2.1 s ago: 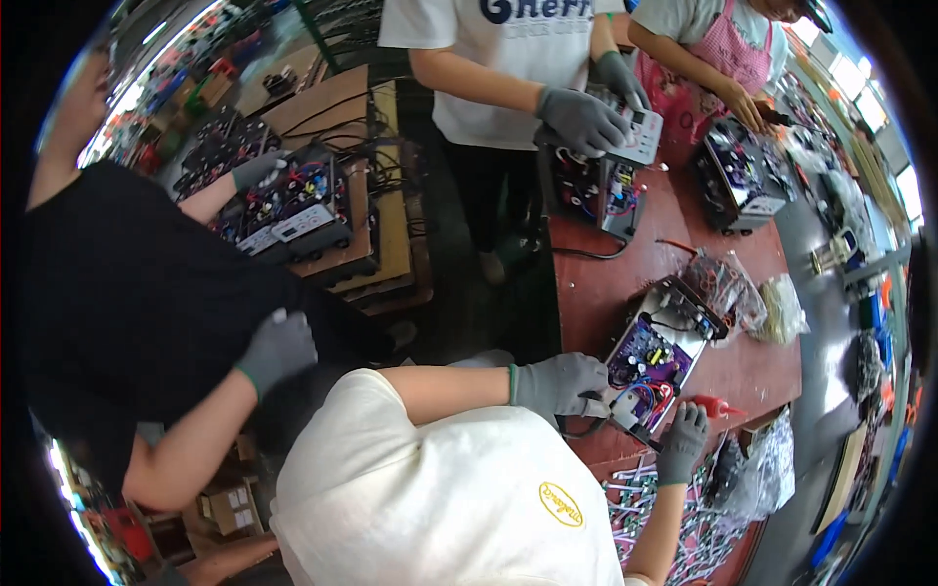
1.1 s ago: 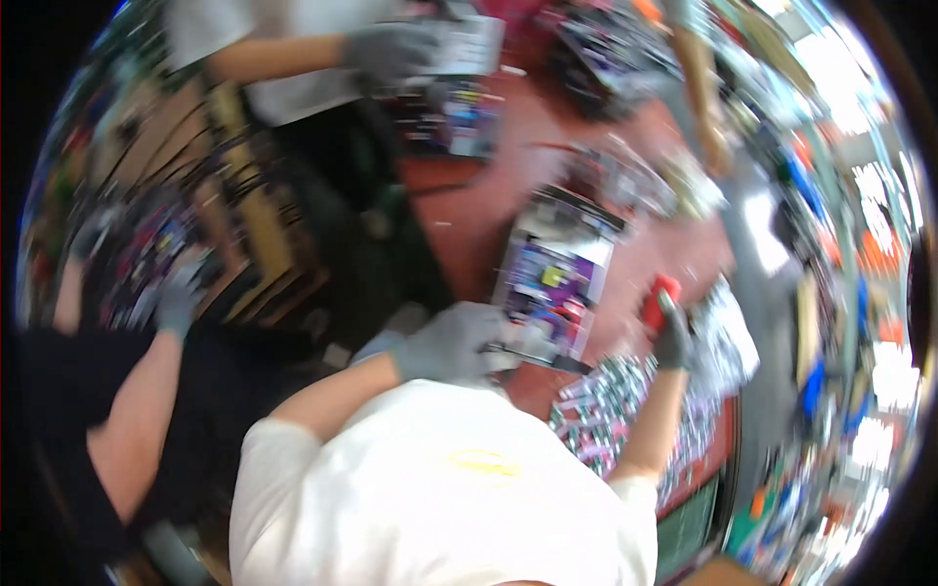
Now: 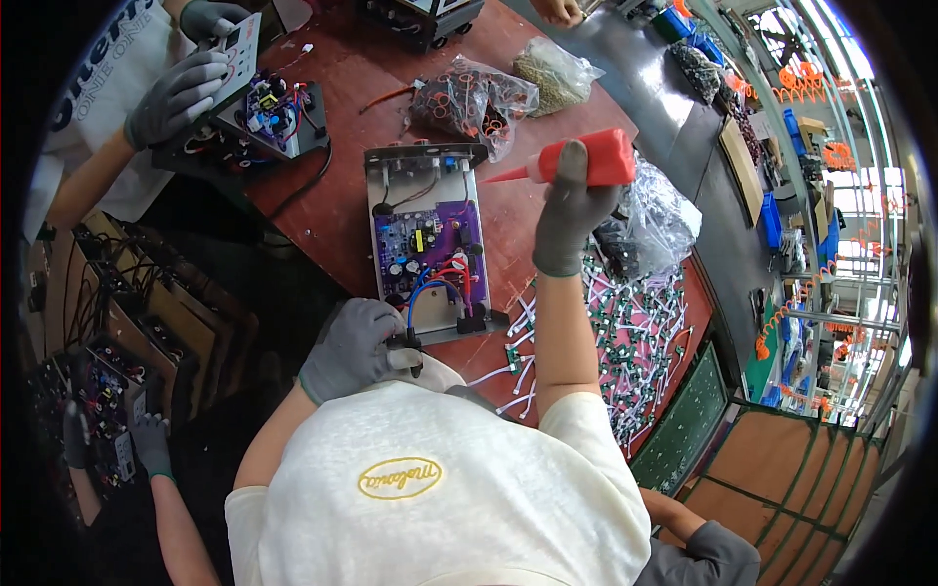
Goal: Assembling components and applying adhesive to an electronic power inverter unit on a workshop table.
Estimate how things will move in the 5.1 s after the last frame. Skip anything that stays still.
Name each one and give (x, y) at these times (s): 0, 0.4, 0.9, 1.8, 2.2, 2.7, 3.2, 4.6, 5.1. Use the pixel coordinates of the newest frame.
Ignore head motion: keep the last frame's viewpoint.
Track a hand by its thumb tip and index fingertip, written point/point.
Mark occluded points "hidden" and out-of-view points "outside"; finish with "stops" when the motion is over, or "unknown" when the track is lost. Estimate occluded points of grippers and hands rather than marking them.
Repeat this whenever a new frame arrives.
red squeeze bottle of adhesive: (580, 160) (533, 124) (522, 112) (505, 104) (501, 101) (498, 100) (496, 100) (572, 160) (584, 207)
left hand: (413, 366)/(398, 337) (412, 366)/(398, 339) (415, 368)/(399, 341) (417, 368)/(398, 341) (416, 368)/(397, 340) (417, 366)/(398, 339) (416, 367)/(397, 341) (440, 355)/(423, 322) (404, 358)/(404, 347)
right hand: (600, 152)/(598, 141) (507, 112)/(528, 107) (486, 105)/(511, 90) (467, 102)/(498, 83) (462, 102)/(495, 82) (459, 103)/(493, 80) (455, 102)/(489, 78) (586, 144)/(568, 148) (605, 198)/(579, 201)

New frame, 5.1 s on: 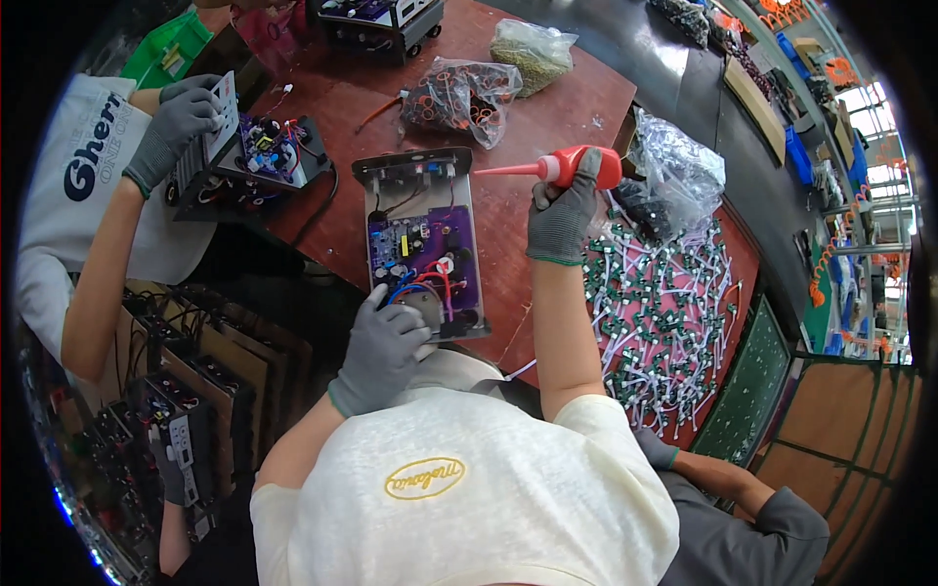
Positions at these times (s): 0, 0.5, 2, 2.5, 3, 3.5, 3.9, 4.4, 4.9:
red squeeze bottle of adhesive: (576, 167) (534, 176) (488, 185) (483, 189) (486, 190) (479, 191) (552, 199) (595, 224) (556, 171)
open inverter unit with purple circuit board: (422, 248) (418, 261) (417, 259) (416, 259) (416, 259) (414, 260) (412, 260) (408, 253) (412, 286)
left hand: (428, 351)/(427, 340) (415, 365)/(414, 353) (417, 360)/(416, 347) (417, 360)/(416, 346) (416, 359)/(415, 346) (417, 360)/(415, 347) (430, 360)/(423, 344) (460, 343)/(457, 340) (382, 371)/(374, 365)
right hand: (596, 153)/(572, 163) (522, 161)/(530, 161) (436, 192)/(471, 166) (438, 186)/(471, 170) (441, 192)/(472, 169) (434, 191)/(467, 168) (565, 182)/(549, 184) (625, 217)/(595, 219) (575, 152)/(549, 166)

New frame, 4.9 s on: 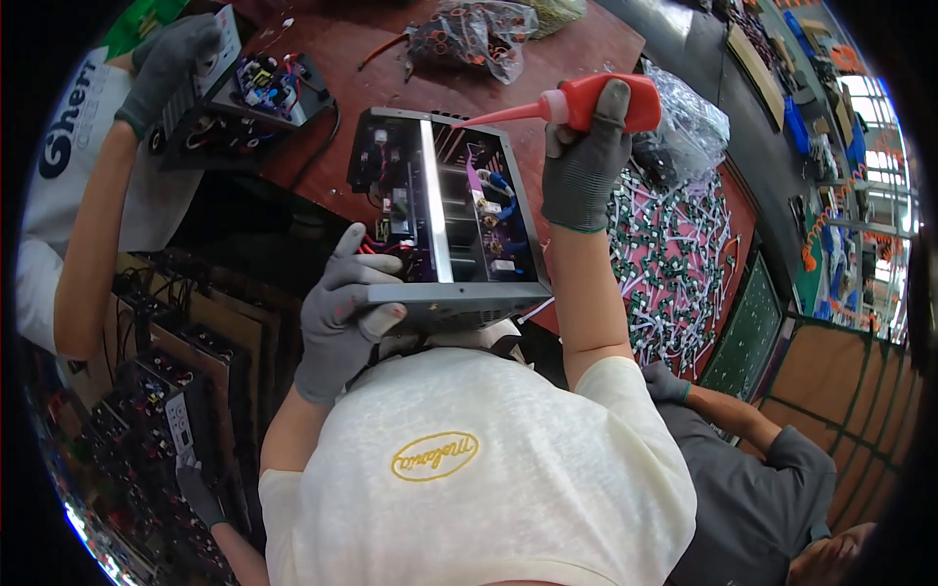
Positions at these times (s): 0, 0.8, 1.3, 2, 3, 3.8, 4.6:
red squeeze bottle of adhesive: (601, 104) (362, 65) (357, 71) (352, 74) (374, 74) (466, 48) (605, 124)
open inverter unit with purple circuit board: (447, 217) (410, 225) (402, 226) (406, 227) (412, 229) (420, 220) (441, 131)
left hand: (414, 314)/(406, 308) (390, 352)/(383, 346) (381, 358)/(375, 352) (376, 361)/(377, 359) (380, 365)/(375, 364) (402, 356)/(392, 349) (434, 183)/(437, 169)
right hand: (624, 87)/(592, 99) (375, 77)/(391, 61) (358, 99)/(380, 70) (358, 98)/(376, 77) (373, 102)/(393, 76) (512, 35)/(475, 54) (584, 126)/(580, 117)

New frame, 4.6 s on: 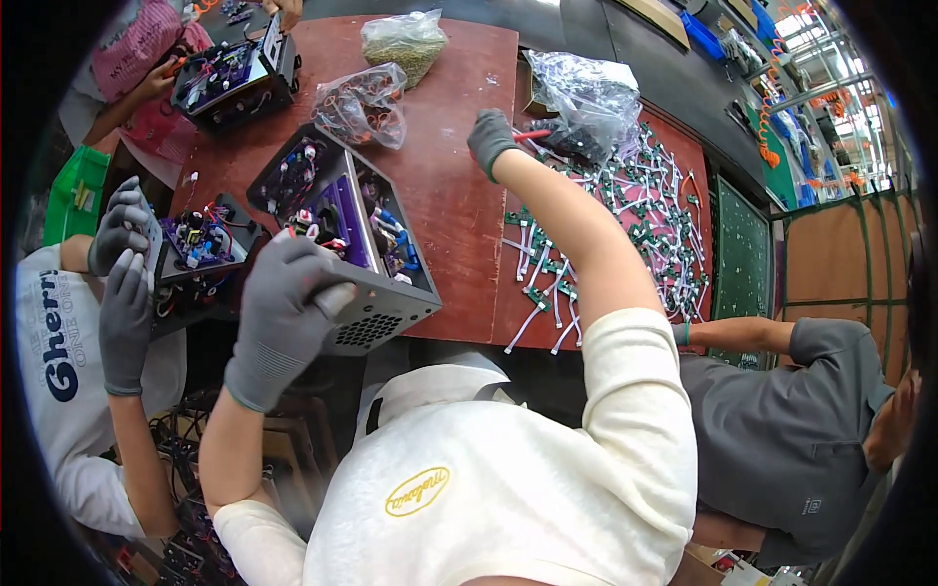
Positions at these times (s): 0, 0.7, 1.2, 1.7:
red squeeze bottle of adhesive: (506, 136) (476, 132) (457, 160) (457, 160)
open inverter unit with purple circuit board: (344, 234) (369, 260) (369, 270) (373, 260)
left hand: (346, 292)/(343, 282) (418, 350)/(417, 339) (344, 380)/(298, 335) (380, 385)/(373, 377)
right hand: (491, 146)/(485, 138) (463, 139)/(461, 134) (444, 123)/(437, 120) (416, 148)/(409, 151)

